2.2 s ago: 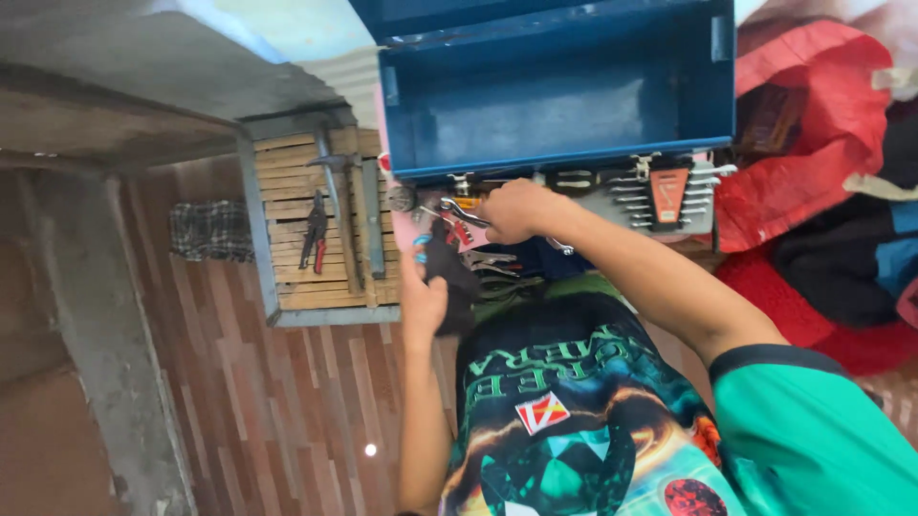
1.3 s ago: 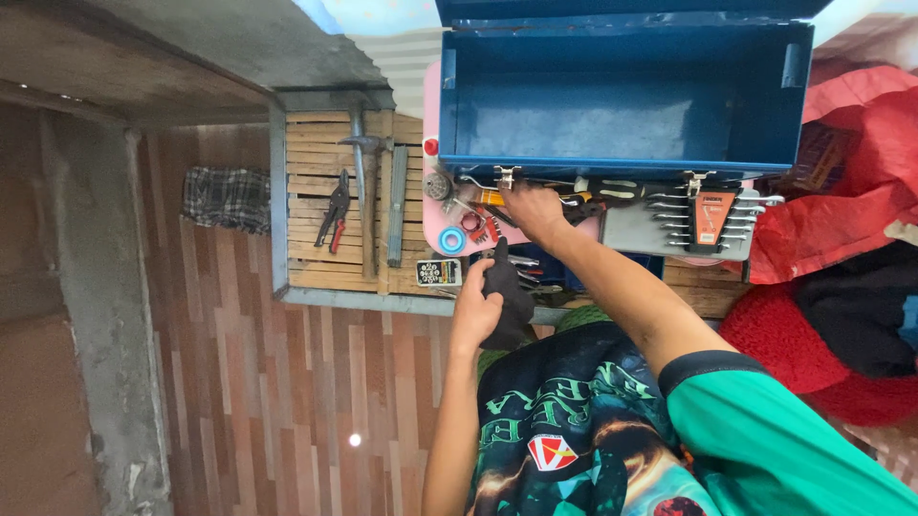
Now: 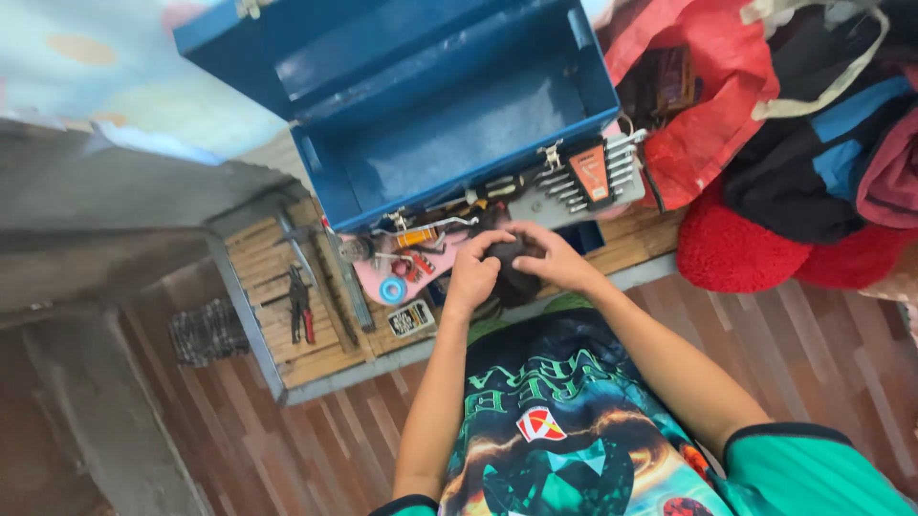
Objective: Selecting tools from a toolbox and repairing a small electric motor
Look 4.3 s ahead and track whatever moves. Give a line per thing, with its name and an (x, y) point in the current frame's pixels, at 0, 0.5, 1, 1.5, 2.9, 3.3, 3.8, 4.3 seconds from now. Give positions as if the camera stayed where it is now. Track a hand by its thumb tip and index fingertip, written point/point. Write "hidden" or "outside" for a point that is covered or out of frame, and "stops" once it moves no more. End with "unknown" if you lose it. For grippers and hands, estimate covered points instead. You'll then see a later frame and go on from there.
black cloth: (509, 272) (502, 212) (506, 93) (524, 87) (528, 149) (464, 183) (564, 146) (530, 164)
left hand: (493, 263)/(508, 237) (515, 219)/(503, 184) (503, 102)/(503, 69) (546, 99)/(546, 73) (509, 170)/(545, 168) (459, 184)/(478, 191) (579, 159)/(583, 160) (527, 178)/(539, 184)
right hand: (517, 263)/(506, 224) (521, 198)/(518, 191) (596, 77)/(596, 53) (608, 69)/(596, 43) (552, 85)/(546, 76) (568, 85)/(558, 78) (559, 86)/(551, 75) (550, 87)/(546, 76)

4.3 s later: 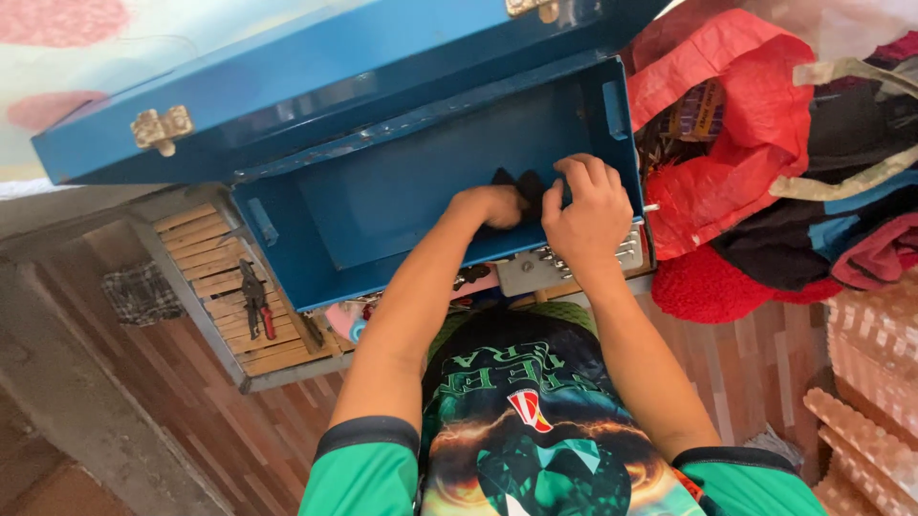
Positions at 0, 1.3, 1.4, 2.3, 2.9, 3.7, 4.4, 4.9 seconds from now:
black cloth: (519, 193) (403, 231) (404, 220) (401, 208) (337, 211) (344, 176) (372, 196) (327, 178)
blue metal toolbox: (430, 165) (431, 171) (422, 169) (344, 165) (335, 171) (336, 169) (339, 186) (343, 164)
left hand: (514, 215)/(526, 215) (405, 237)/(407, 233) (400, 225)/(414, 220) (293, 248)/(296, 245) (304, 250)/(304, 250) (309, 253)/(309, 256) (292, 269)/(266, 256) (301, 251)/(296, 249)
right hand: (560, 182)/(558, 168) (543, 190)/(553, 173) (522, 191)/(531, 169) (416, 223)/(399, 235) (348, 240)/(337, 230) (330, 214)/(294, 180) (367, 206)/(350, 186) (325, 186)/(295, 170)

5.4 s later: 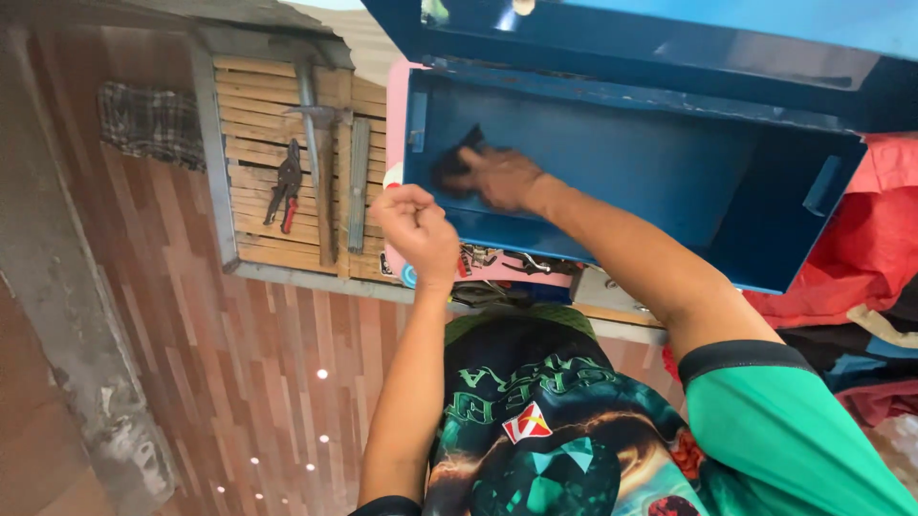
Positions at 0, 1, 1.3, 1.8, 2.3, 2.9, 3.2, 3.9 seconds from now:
black cloth: (462, 165) (471, 170) (473, 150) (477, 186) (528, 151) (677, 204) (670, 203) (692, 150)
blue metal toolbox: (624, 155) (611, 164) (608, 166) (607, 164) (623, 167) (640, 170) (647, 171) (696, 177)
left hand: (424, 206)/(411, 194) (457, 214)/(455, 210) (455, 215)/(452, 209) (451, 213)/(450, 207) (461, 209)/(461, 205) (538, 223)/(543, 205) (708, 269)/(728, 225) (713, 162)/(745, 134)
right hand: (484, 193)/(444, 183) (457, 195)/(432, 173) (460, 160)/(433, 121) (456, 216)/(455, 206) (533, 159)/(502, 120) (674, 194)/(674, 187) (659, 207)/(663, 203) (749, 276)/(759, 278)

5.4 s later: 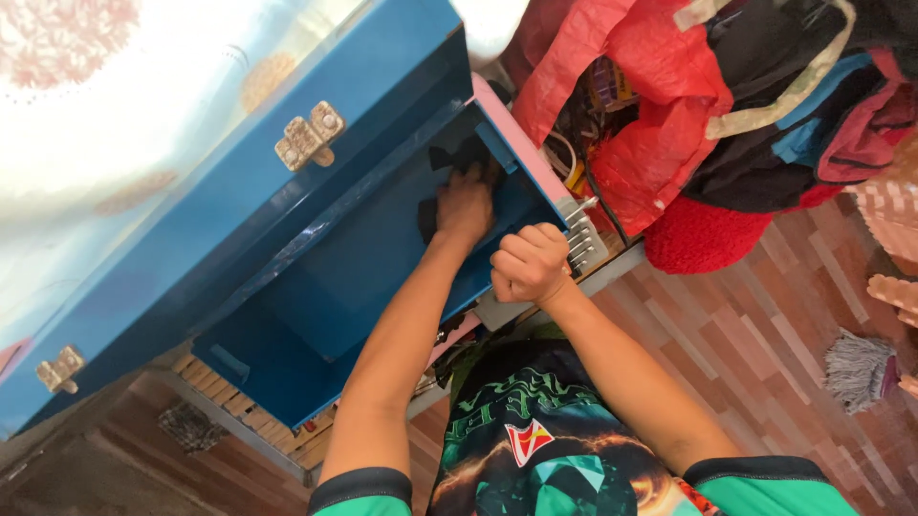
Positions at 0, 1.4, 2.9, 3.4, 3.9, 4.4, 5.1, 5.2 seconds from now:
black cloth: (456, 183) (440, 250) (452, 209) (471, 217) (382, 299) (457, 247) (412, 213) (400, 231)
left hand: (484, 204)/(495, 157) (456, 268)/(489, 243) (501, 228)/(518, 224) (502, 234)/(540, 200) (392, 309)/(431, 296) (485, 251)/(520, 227) (437, 184)/(434, 145) (411, 211)/(398, 182)
right hand: (498, 264)/(506, 265) (498, 256)/(505, 258) (584, 222)/(588, 205) (580, 223)/(583, 212) (539, 233)/(528, 234) (537, 232)/(527, 234) (521, 226)/(512, 221) (506, 227)/(499, 210)

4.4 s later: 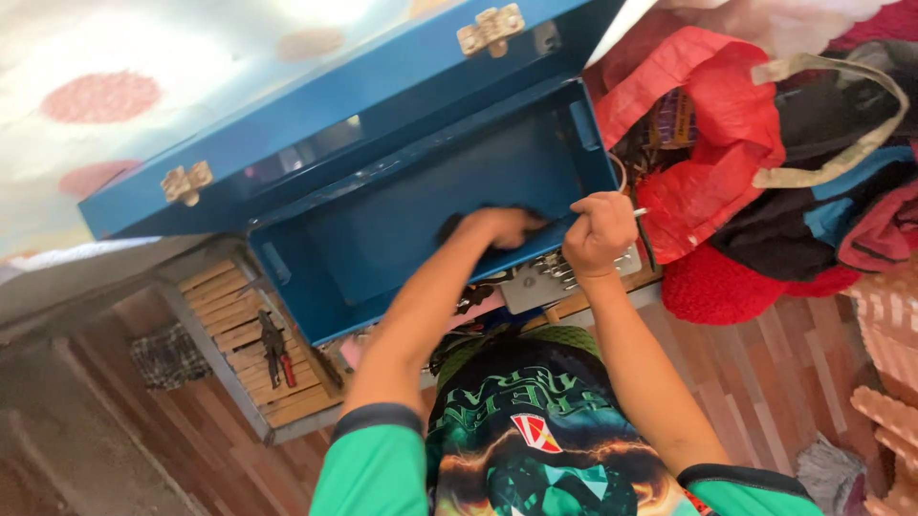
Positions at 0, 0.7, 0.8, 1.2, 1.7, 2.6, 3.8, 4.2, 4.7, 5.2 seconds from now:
black cloth: (485, 229) (451, 186) (433, 202) (352, 253) (514, 185) (426, 183) (386, 226) (422, 222) (498, 199) (383, 352)
blue metal toolbox: (423, 193) (427, 187) (421, 189) (419, 191) (411, 207) (387, 204) (323, 220) (343, 221) (378, 229) (392, 314)
left hand: (512, 238)/(548, 225) (482, 165)/(490, 128) (450, 186)/(443, 156) (369, 253)/(331, 238) (533, 186)/(537, 162) (322, 281)/(302, 258) (296, 282)/(294, 274) (305, 283)/(291, 269) (304, 280)/(288, 268) (382, 385)/(366, 358)
right hand: (590, 206)/(581, 205) (579, 196)/(572, 189) (561, 197)/(558, 179) (535, 207)/(538, 188) (518, 210)/(531, 162) (411, 202)/(421, 143) (362, 251)/(348, 237) (422, 237)/(399, 240) (502, 196)/(481, 190) (395, 333)/(375, 313)

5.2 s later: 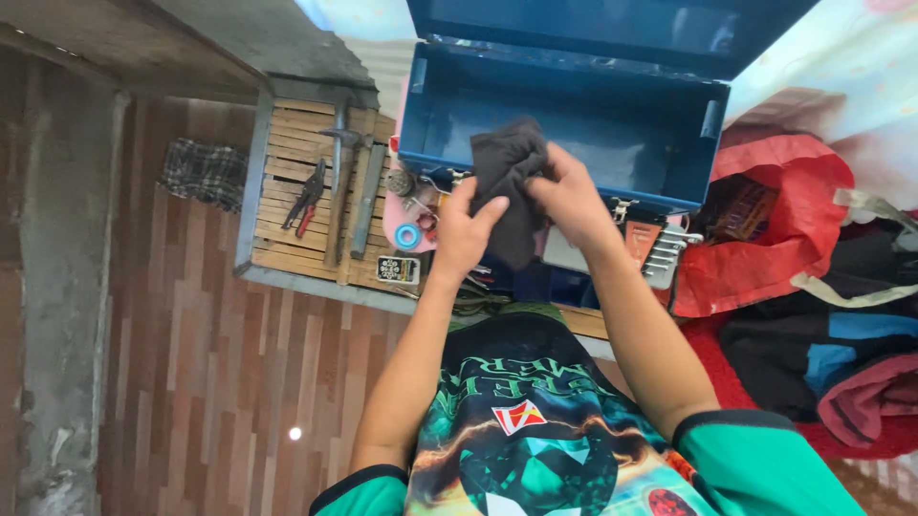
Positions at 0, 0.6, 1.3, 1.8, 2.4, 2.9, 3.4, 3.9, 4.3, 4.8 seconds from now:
black cloth: (509, 186) (464, 297) (483, 262) (502, 278) (471, 251) (479, 246) (457, 227) (525, 247) (580, 237) (581, 285)
small metal motor part with green base: (403, 183) (403, 183) (403, 183) (403, 183) (403, 183) (429, 197) (411, 211) (489, 229) (536, 235) (534, 227)
left hand: (503, 203)/(500, 177) (442, 302)/(448, 290) (438, 289)/(449, 276) (473, 276)/(473, 256) (425, 243)/(425, 228) (431, 204)/(407, 177) (421, 231)/(405, 204) (465, 214)/(496, 184) (527, 232)/(545, 187) (515, 219)/(540, 177)
right hand: (522, 182)/(517, 158) (460, 220)/(447, 225) (513, 265)/(511, 241) (535, 283)/(534, 256) (463, 239)/(474, 235) (473, 236)/(482, 227) (480, 234)/(499, 240) (515, 213)/(522, 200) (577, 223)/(573, 210) (582, 248)/(584, 226)

